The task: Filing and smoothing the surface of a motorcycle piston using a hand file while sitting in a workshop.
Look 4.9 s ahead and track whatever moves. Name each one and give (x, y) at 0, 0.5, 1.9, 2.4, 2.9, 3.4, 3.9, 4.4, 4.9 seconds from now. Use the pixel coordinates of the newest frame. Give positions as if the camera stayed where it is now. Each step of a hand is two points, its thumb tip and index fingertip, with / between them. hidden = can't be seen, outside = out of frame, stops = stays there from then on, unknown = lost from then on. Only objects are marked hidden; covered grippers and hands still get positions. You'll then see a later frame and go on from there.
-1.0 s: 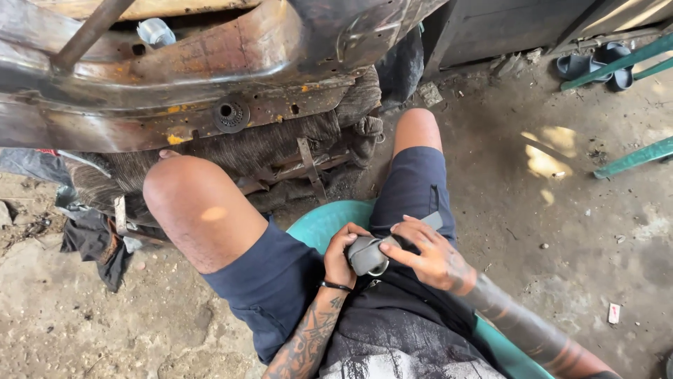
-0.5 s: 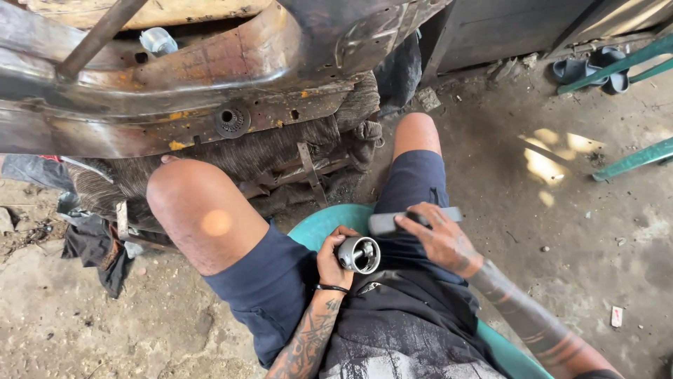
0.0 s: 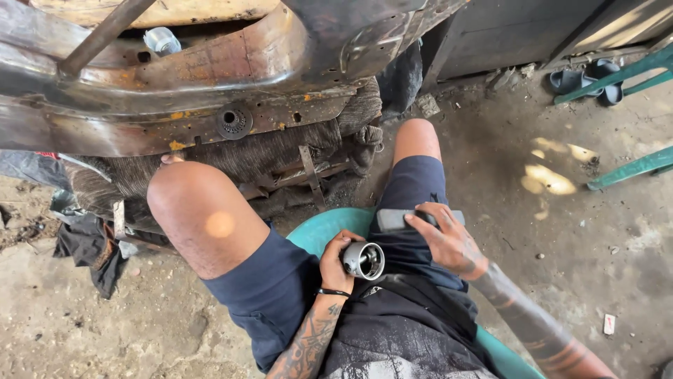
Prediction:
silver metal motorcycle piston: (364, 260) (362, 259) (357, 256) (347, 269) (355, 271) (308, 267) (327, 246) (330, 258) (332, 261)
dark gray wire brush: (419, 219) (407, 236) (403, 233) (447, 209) (427, 243) (402, 295) (400, 251) (382, 247) (357, 245)
left hand: (348, 237)/(360, 240) (348, 236)/(359, 239) (342, 236)/(356, 238) (320, 251)/(338, 243) (324, 277)/(328, 255) (282, 277)/(290, 249) (300, 239)/(311, 232) (307, 247)/(320, 245) (311, 243)/(315, 230)
right hand: (428, 229)/(405, 221) (419, 244)/(396, 238) (415, 244)/(398, 238) (458, 223)/(451, 200) (434, 229)/(424, 212) (426, 314)/(389, 286) (424, 282)/(409, 250) (405, 283)/(388, 251) (388, 279)/(370, 254)

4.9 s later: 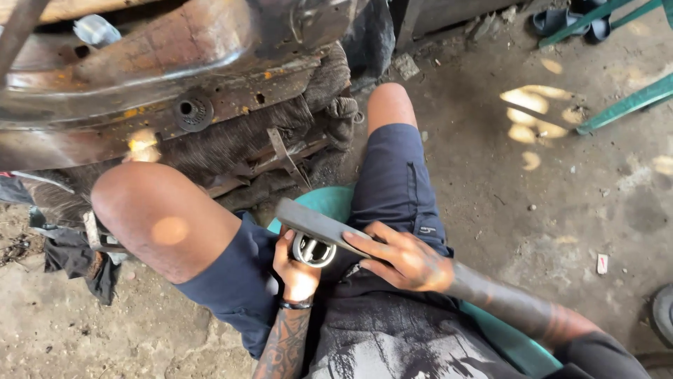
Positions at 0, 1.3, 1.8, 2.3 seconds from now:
silver metal motorcycle piston: (313, 247) (306, 233) (310, 232) (313, 237)
dark gray wire brush: (331, 231) (334, 256) (340, 253) (340, 259)
left hand: (289, 232)/(292, 218) (282, 228)/(285, 230) (287, 230)/(293, 225) (289, 232)/(303, 229)
right hand: (367, 261)/(346, 238) (370, 267)/(348, 250) (377, 265)/(354, 248) (378, 269)/(359, 247)

